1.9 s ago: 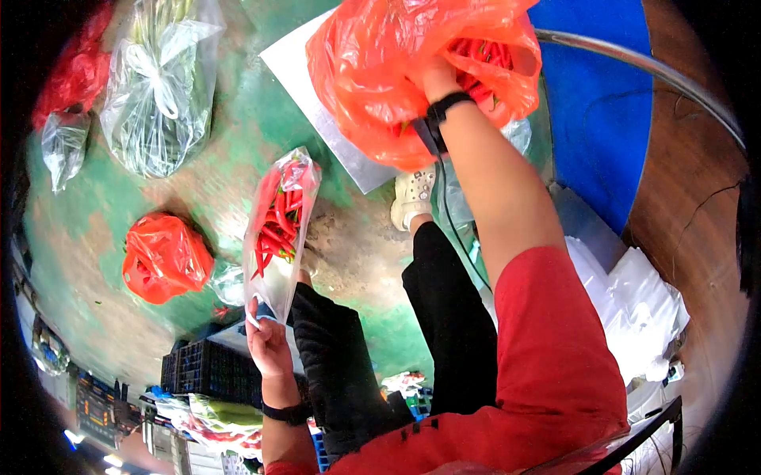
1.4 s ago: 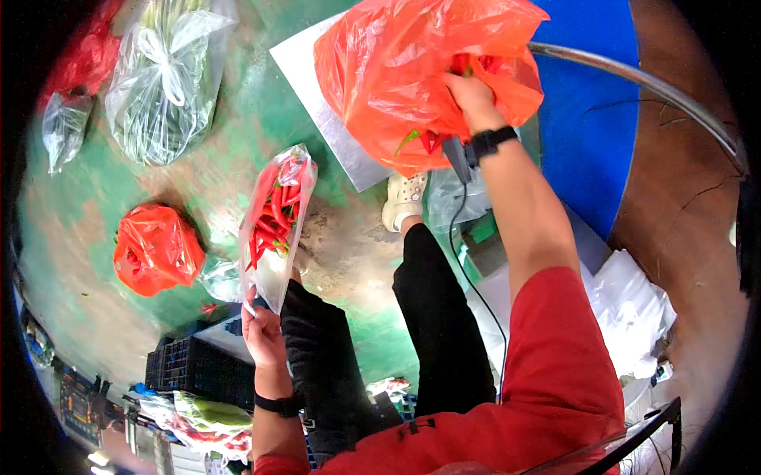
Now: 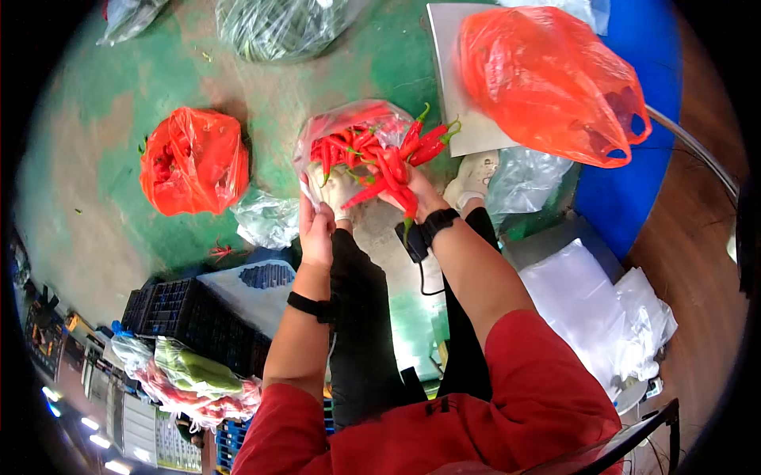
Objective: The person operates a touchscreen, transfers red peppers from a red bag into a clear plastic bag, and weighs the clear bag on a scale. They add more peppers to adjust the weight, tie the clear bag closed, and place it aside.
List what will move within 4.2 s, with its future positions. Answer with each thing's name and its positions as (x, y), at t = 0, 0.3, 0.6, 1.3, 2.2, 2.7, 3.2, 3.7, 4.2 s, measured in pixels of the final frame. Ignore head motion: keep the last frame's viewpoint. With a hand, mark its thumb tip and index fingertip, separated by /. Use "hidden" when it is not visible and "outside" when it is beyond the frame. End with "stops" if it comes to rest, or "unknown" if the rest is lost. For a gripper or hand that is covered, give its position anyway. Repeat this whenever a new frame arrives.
clear bag of red chilies: (348, 145) (350, 138) (356, 136) (379, 139) (388, 143) stops
red plastic bag of thin chilies: (547, 83) (547, 83) (547, 83) (547, 83) (550, 83) (602, 92) (548, 89) stops
handful of red chilies: (398, 166) (352, 152) (347, 142) (566, 215) (613, 115) hidden hidden hidden hidden
small bunch of red chilies: hidden hidden hidden hidden hidden (660, 221) (564, 199) (408, 200) (337, 173)
left hand: (326, 209)/(304, 174) (311, 199)/(286, 163) (314, 203)/(289, 172) (358, 177)/(323, 142) (620, 152)/(620, 150) (669, 238)/(693, 194) (567, 223)/(561, 191) (421, 226)/(411, 219) (333, 159)/(338, 164)
right hand: (394, 155)/(379, 153) (339, 164)/(346, 152) (340, 159)/(353, 132) (560, 219)/(573, 209) (608, 135)/(620, 128) (658, 231)/(663, 225) (707, 224)/(720, 225) (739, 250)/(735, 245) (446, 198)/(449, 184)

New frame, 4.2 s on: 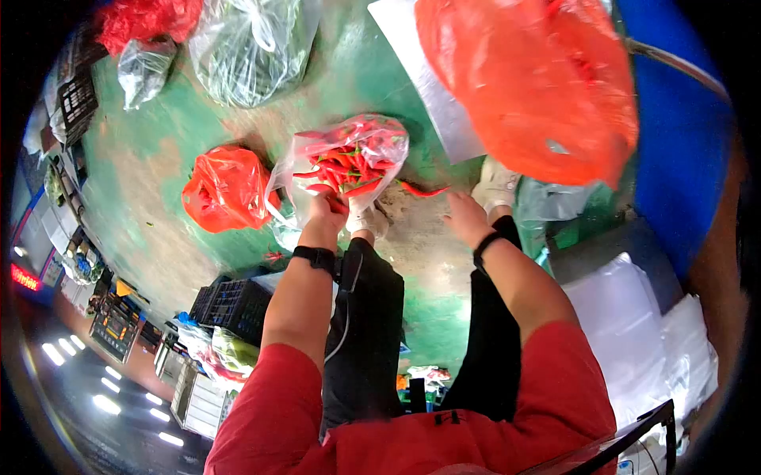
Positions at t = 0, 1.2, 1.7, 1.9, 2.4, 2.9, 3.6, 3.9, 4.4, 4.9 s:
clear bag of red chilies: (345, 164) (341, 161) (376, 172) (330, 193) (343, 196) (335, 295) hidden outside outside outside
single red chili: (627, 93) (627, 93) (627, 93) (627, 93) (625, 125) (522, 283) hidden hidden hidden hidden
left hand: (325, 184)/(328, 189) (272, 224)/(282, 218) (282, 218)/(288, 216) (276, 217)/(285, 213) (281, 211)/(284, 209) (281, 297)/(293, 272) outside outside outside outside
right hand: (447, 212)/(451, 196) (353, 228)/(339, 204) (607, 172)/(609, 178) (630, 121)/(631, 111) (621, 124)/(625, 120) (519, 276)/(527, 266) outside outside outside outside

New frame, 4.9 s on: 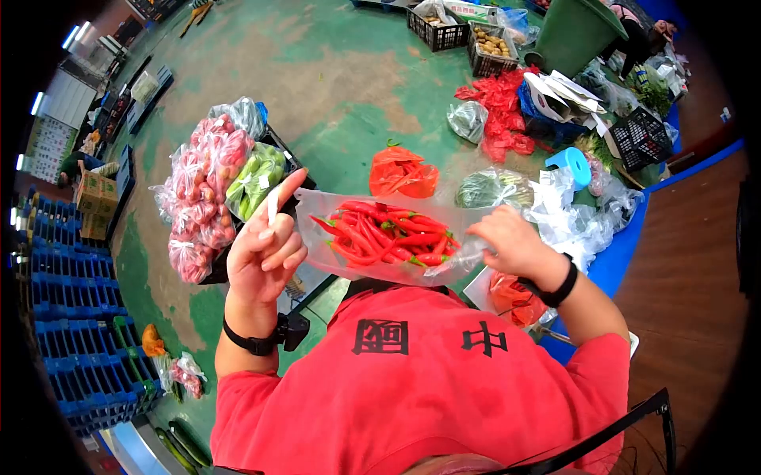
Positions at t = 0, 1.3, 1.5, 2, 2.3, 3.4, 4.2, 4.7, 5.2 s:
clear bag of red chilies: (388, 237) (396, 302) (393, 302) (326, 301) (334, 319) (338, 363) (179, 327) (146, 288) hidden
left hand: (266, 227)/(298, 174) (405, 271)/(415, 255) (365, 292)/(363, 282) (322, 299)/(319, 303) (326, 304)/(324, 305) (320, 346)/(319, 348) (151, 309)/(154, 309) (191, 276)/(194, 278) (479, 278)/(478, 276)
right hand: (489, 240)/(478, 227) (418, 275)/(401, 268) (433, 252)/(442, 246) outside outside outside (343, 390)/(341, 396) (388, 401)/(382, 404) (476, 372)/(472, 373)

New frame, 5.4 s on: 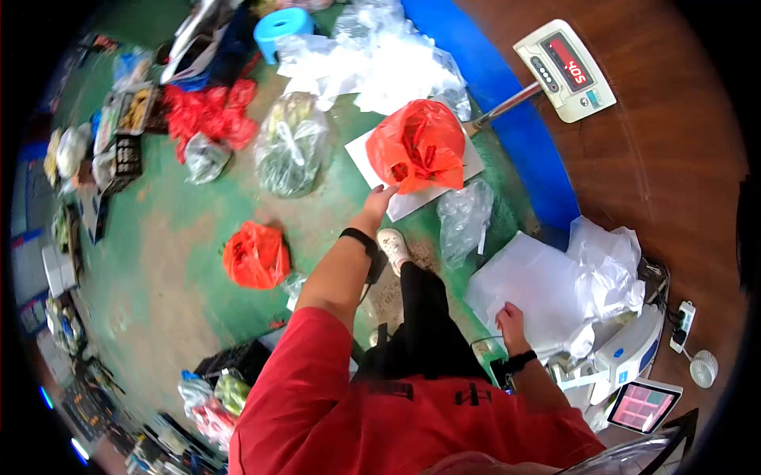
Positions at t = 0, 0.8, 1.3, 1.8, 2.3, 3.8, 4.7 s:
red plastic bag of thin chilies: (416, 146) (407, 172) (407, 171) (410, 171) (405, 163) (268, 423) outside
white label sticker: (455, 273) (390, 134) (381, 133) (381, 133) (381, 133) hidden outside
left hand: (398, 181)/(383, 183) (394, 228)/(402, 232) (380, 196)/(384, 191) (378, 180)/(372, 173) (377, 181)/(372, 174) outside outside
right hand: (500, 309)/(499, 315) (394, 141)/(394, 137) (417, 116)/(417, 116) (420, 160)/(423, 154) (406, 191)/(409, 175) (278, 427)/(274, 430) (287, 403)/(282, 395)

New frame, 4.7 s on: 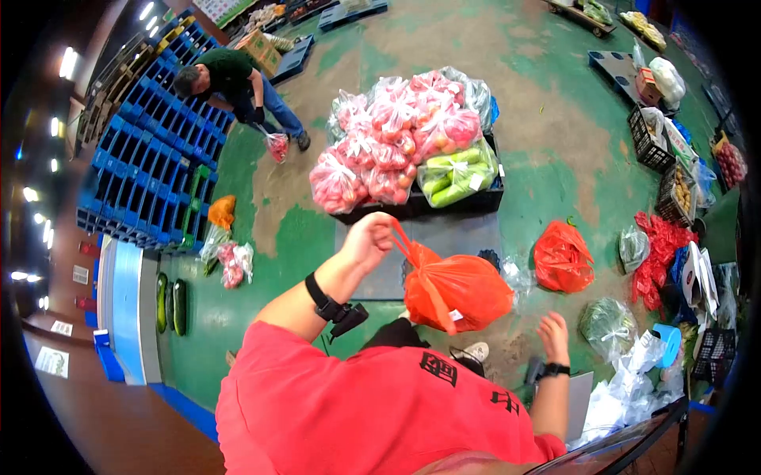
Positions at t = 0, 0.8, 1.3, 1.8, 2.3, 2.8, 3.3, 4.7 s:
red plastic bag of thin chilies: (458, 292) (347, 99) (344, 111) stops
left hand: (389, 214)/(388, 218) (316, 80)/(318, 76) (411, 237)/(404, 242) (448, 390)/(451, 389) (428, 445)/(433, 444) (431, 444)/(434, 442) (432, 442)/(434, 440) outside
right hand: (548, 319)/(551, 312) (468, 425)/(469, 426) (411, 453)/(416, 451) outside outside outside outside outside

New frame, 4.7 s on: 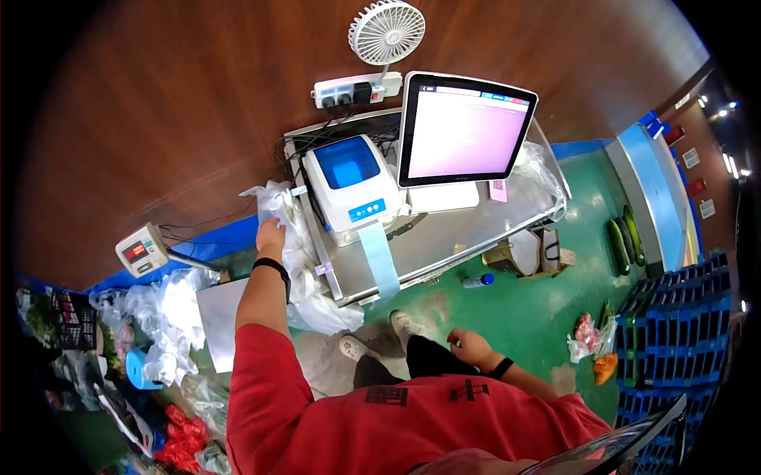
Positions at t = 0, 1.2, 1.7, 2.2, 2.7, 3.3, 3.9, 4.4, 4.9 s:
red plastic bag of large peppers: (289, 461) (289, 461) (289, 461) (285, 463) (282, 462) (270, 441) (278, 425) (278, 425) (276, 440)
handful of large red peppers: hidden hidden hidden hidden hidden hidden hidden (280, 431) (264, 435)
left hand: (283, 224)/(277, 217) (358, 472)/(357, 471) outside outside outside (288, 471)/(286, 469) (326, 449)/(330, 454) (333, 464)/(332, 468) (314, 454)/(308, 455)
right hand: (453, 343)/(450, 337) (333, 373)/(329, 371) (262, 451)/(258, 450) (274, 462)/(266, 463) (274, 452)/(274, 452) (243, 430)/(241, 432) (268, 426)/(262, 424) (283, 434)/(274, 431) (270, 439)/(261, 431)

